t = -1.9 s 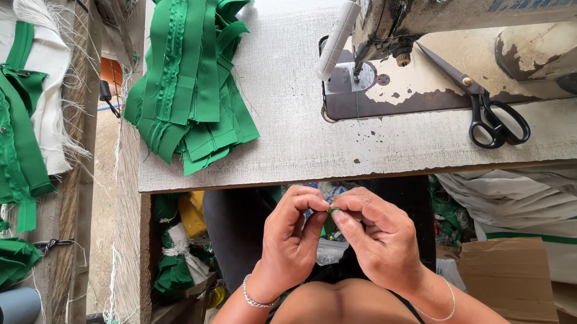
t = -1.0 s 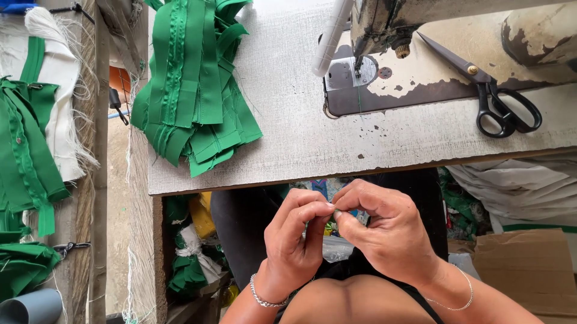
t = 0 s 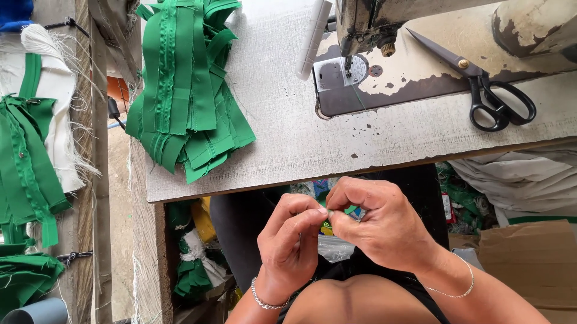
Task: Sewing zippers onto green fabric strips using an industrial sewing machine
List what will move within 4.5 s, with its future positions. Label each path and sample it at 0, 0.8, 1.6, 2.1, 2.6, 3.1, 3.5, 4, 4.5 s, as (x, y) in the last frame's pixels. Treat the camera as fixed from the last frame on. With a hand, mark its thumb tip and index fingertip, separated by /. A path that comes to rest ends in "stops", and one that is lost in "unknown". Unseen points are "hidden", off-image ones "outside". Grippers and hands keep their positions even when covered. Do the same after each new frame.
green fabric strip with zipper: (341, 212) (325, 212) (330, 209) (321, 200) (347, 179) (331, 183) (306, 170) (263, 105) (254, 123)
small metal zipper slider: hidden hidden (309, 175) (314, 166) hidden hidden hidden hidden (265, 219)
left hand: (315, 215)/(322, 214) (312, 202)/(318, 199) (307, 181)/(309, 171) (310, 167)/(316, 161) (331, 149)/(334, 145) (312, 150)/(314, 146) (231, 135)/(231, 131) (241, 205)/(240, 206) (257, 210)/(258, 211)
right hand: (341, 214)/(338, 220) (329, 201)/(324, 202) (319, 177)/(315, 160) (322, 172)/(326, 155) (340, 157)/(345, 141) (319, 158)/(328, 136) (309, 171)/(303, 171) (237, 137)/(216, 133) (267, 224)/(268, 215)

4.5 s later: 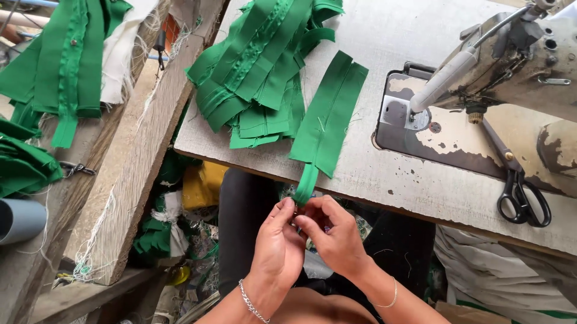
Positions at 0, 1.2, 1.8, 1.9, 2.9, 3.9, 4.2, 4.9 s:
green fabric strip with zipper: (328, 121) (331, 126) (334, 127) (333, 128) (364, 91) (442, 138) (438, 154) (391, 161)
small metal zipper slider: (296, 213) (330, 221) (335, 213) (337, 212) (444, 113) hidden hidden (388, 147)
left hand: (290, 201)/(290, 203) (324, 218)/(323, 222) (331, 218)/(329, 222) (334, 218)/(331, 221) (443, 118)/(439, 122) (433, 226)/(423, 228) (431, 213)/(426, 216) (390, 191)/(391, 167)
right hand: (299, 219)/(302, 211) (330, 232)/(331, 235) (340, 218)/(338, 227) (340, 220)/(340, 228) (445, 116)/(443, 126) (440, 194)/(433, 197) (434, 207)/(433, 212) (402, 237)/(418, 257)

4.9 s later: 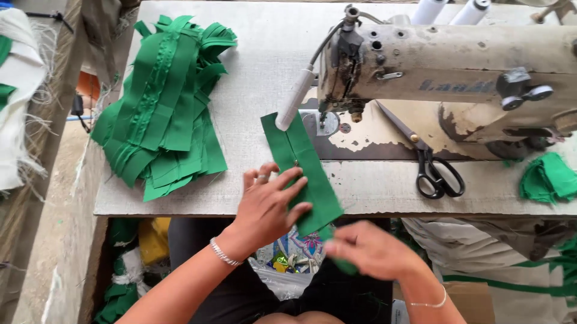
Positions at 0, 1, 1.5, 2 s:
green fabric strip with zipper: (303, 176) (246, 201) (235, 203) (230, 193)
left hand: (308, 204)/(305, 180) (276, 214)/(289, 194) (303, 197)/(290, 194) (301, 172)/(317, 152)
right hand: (329, 246)/(349, 261) (337, 187)/(367, 147) (305, 216)/(318, 188) (449, 138)/(459, 162)

